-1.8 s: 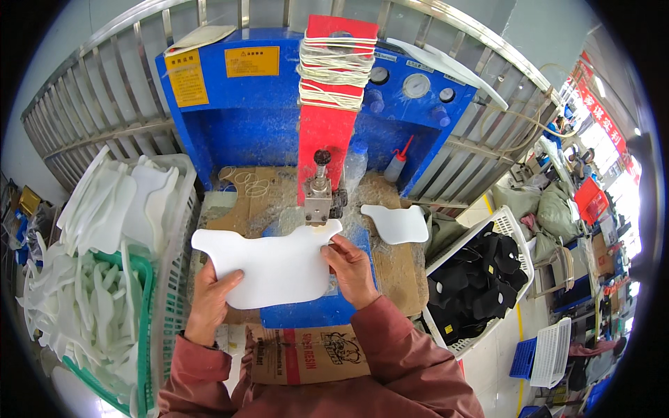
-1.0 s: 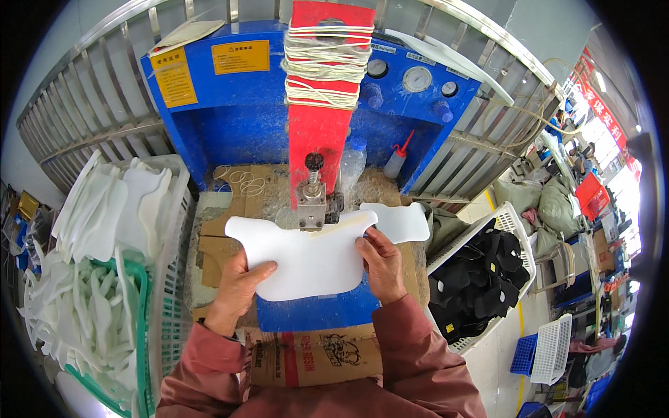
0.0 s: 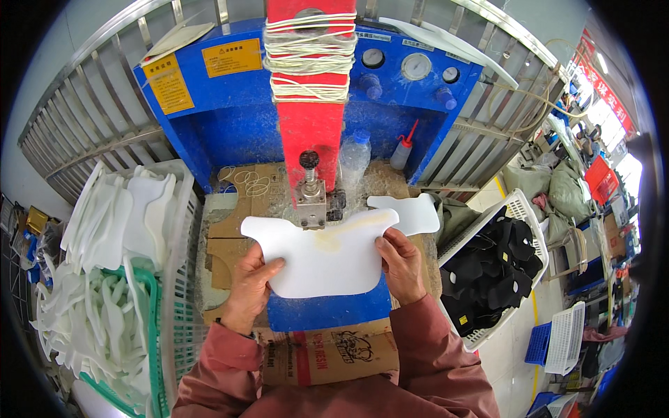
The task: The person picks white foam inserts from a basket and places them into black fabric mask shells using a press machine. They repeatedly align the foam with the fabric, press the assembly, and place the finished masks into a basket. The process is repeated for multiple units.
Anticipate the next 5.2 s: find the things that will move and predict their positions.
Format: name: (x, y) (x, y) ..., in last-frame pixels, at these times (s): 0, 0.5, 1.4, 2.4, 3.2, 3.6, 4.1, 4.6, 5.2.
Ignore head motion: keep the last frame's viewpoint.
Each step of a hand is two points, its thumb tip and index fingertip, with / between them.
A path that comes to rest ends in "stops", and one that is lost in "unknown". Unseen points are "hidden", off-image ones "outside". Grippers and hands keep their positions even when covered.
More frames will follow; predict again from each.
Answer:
wide white foam sheet: (320, 258) (340, 261) (367, 275) (352, 302) (338, 310) (322, 313) stops
narrow curved white foam insert: (132, 285) (132, 285) (132, 285) (132, 285) (121, 303) (321, 346) (337, 312) (329, 301) (331, 301)
left hand: (282, 263)/(278, 234) (302, 267)/(300, 237) (333, 278)/(332, 249) (301, 327)/(295, 301) (120, 337)/(115, 322) (278, 360)/(290, 346) (280, 316)/(283, 306) (279, 302)/(279, 293) (281, 299)/(280, 295)
right hand: (379, 240)/(374, 230) (398, 246)/(392, 237) (420, 262)/(416, 252) (404, 285)/(397, 276) (382, 300)/(378, 291) (316, 371)/(291, 355) (336, 338)/(327, 314) (328, 319)/(321, 297) (325, 318)/(318, 300)

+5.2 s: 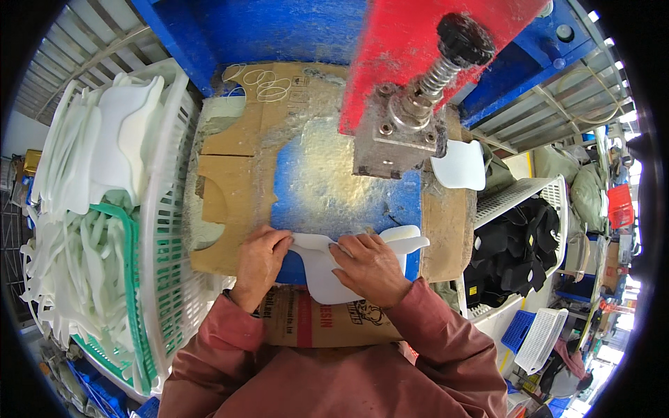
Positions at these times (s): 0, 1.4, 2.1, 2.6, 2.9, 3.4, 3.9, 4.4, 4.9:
wide white foam sheet: (337, 272) (355, 274) (353, 273) (344, 262) (344, 264) (344, 266) (344, 266) (377, 253) (377, 231)
narrow curved white foam insert: (350, 252) (357, 256) (353, 255) (346, 250) (345, 250) (346, 249) (344, 248) (366, 238) hidden
left hand: (288, 240)/(288, 235) (330, 254)/(329, 240) (329, 255)/(329, 237) (377, 258)/(385, 242) (377, 259)/(384, 245) (376, 261)/(382, 245) (380, 262)/(384, 245) (383, 248)/(386, 234) (380, 226)/(382, 214)
right hand: (340, 272)/(335, 249) (401, 242)/(401, 233) (392, 236)/(392, 231) (404, 238)/(405, 229) (412, 240)/(414, 236) (412, 234)/(415, 232) (409, 231)/(416, 227) (416, 221)/(415, 222) (402, 215)/(402, 205)

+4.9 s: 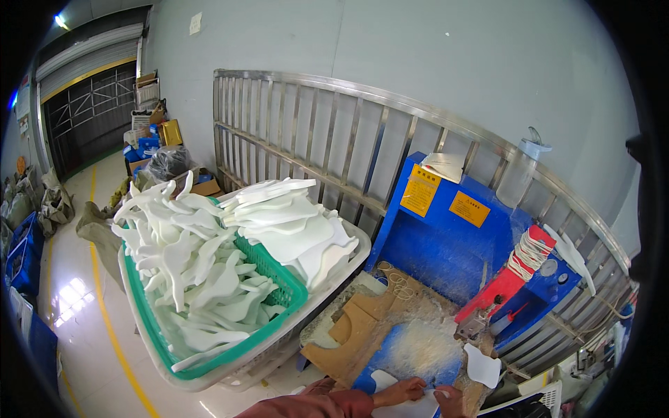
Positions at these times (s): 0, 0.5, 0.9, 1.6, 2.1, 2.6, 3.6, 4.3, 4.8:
wide white foam sheet: (406, 404) (398, 409) (389, 403) (352, 294) (309, 239) stops
narrow curved white foam insert: hidden hidden hidden (359, 274) (307, 233) (307, 233) hidden hidden hidden
narrow curved white foam insert: (209, 348) (209, 348) (209, 348) (209, 348) (209, 348) (209, 348) (336, 360) (379, 409) (373, 393)
left hand: (421, 391)/(425, 386) (413, 400)/(424, 382) (392, 406)/(388, 398) (309, 256)/(314, 244) (221, 288)/(223, 270) (191, 352)/(193, 337) (271, 341)/(283, 321) (343, 414)/(351, 405) outside/(368, 412)
right hand: (433, 395)/(434, 390) (427, 407)/(427, 399) (427, 406)/(428, 396) (416, 387)/(425, 366) (411, 409)/(411, 409) (403, 410)/(399, 413) (382, 405)/(379, 387) (418, 401)/(422, 394) (458, 375)/(466, 367)

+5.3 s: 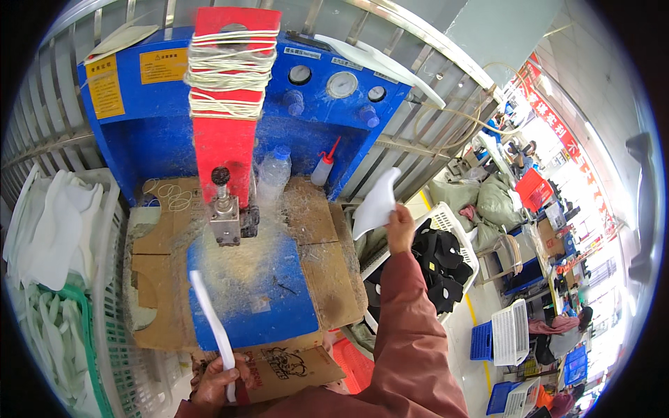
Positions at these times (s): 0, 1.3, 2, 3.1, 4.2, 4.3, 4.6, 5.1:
wide white foam sheet: (375, 205) (213, 326) (183, 302) (219, 283) (233, 273) (235, 273) (244, 277) (261, 278)
narrow curved white foam insert: (216, 329) (137, 312) (110, 281) (142, 254) (155, 245) (157, 245) (164, 246) (182, 245)
left hand: (240, 375)/(244, 361) (174, 339)/(164, 320) (142, 316)/(136, 297) (173, 294)/(167, 274) (186, 280)/(182, 266) (188, 280)/(183, 266) (196, 282)/(191, 268) (215, 282)/(208, 266)
right hand: (388, 214)/(387, 208) (255, 301)/(249, 285) (234, 273)/(228, 259) (276, 259)/(272, 244) (294, 254)/(290, 240) (295, 254)/(291, 240) (305, 259)/(299, 247) (322, 263)/(318, 251)

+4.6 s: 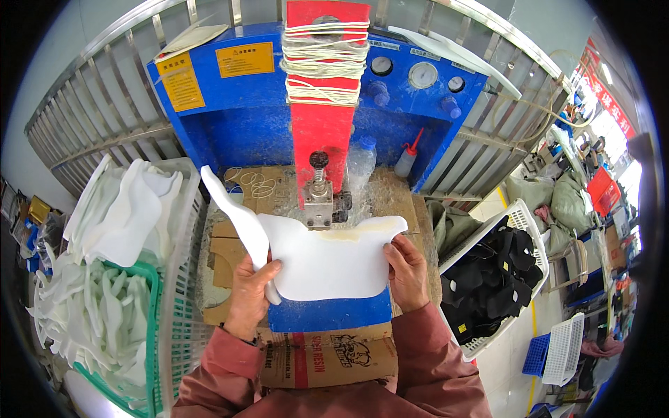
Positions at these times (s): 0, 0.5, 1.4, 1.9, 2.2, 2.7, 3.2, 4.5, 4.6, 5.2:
wide white foam sheet: (328, 261) (345, 264) (364, 277) (367, 283) (336, 315) (329, 317) (329, 317) (317, 321) stops
narrow curved white foam insert: (248, 229) (267, 229) (291, 238) (294, 246) (272, 284) (301, 312) (334, 346) (325, 308) stops
left hand: (279, 264)/(275, 251) (298, 265)/(292, 249) (319, 276)/(315, 255) (322, 280)/(318, 262) (293, 317)/(289, 298) (283, 341)/(282, 315) (299, 354)/(305, 326) (276, 303)/(275, 296) (277, 301)/(275, 296) (275, 297)/(271, 291)
right hand: (388, 248)/(384, 235) (405, 252)/(401, 240) (420, 268)/(415, 259) (421, 273)/(416, 264) (380, 303)/(378, 295) (363, 335)/(360, 324) (350, 367)/(333, 343) (329, 327)/(323, 303) (329, 327)/(322, 304) (329, 317)/(329, 309)

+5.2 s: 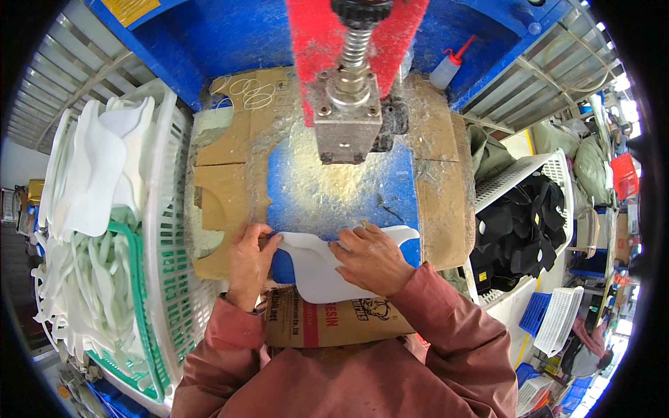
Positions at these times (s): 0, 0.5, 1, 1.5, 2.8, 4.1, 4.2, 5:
wide white foam sheet: (330, 272) (345, 274) (347, 272) (347, 272) (340, 264) (363, 244) (352, 233) (307, 311)
left hand: (277, 237)/(272, 231) (317, 249)/(319, 231) (317, 249)/(320, 231) (317, 250)/(320, 233) (369, 260)/(375, 244) (375, 237)/(378, 224) (376, 233)/(378, 220) (308, 299)/(312, 278)
right hand: (344, 263)/(344, 254) (387, 255)/(384, 243) (394, 238)/(392, 231) (389, 237)/(386, 229) (406, 236)/(409, 232) (399, 218)/(399, 216) (395, 220)/(390, 213) (352, 312)/(342, 296)

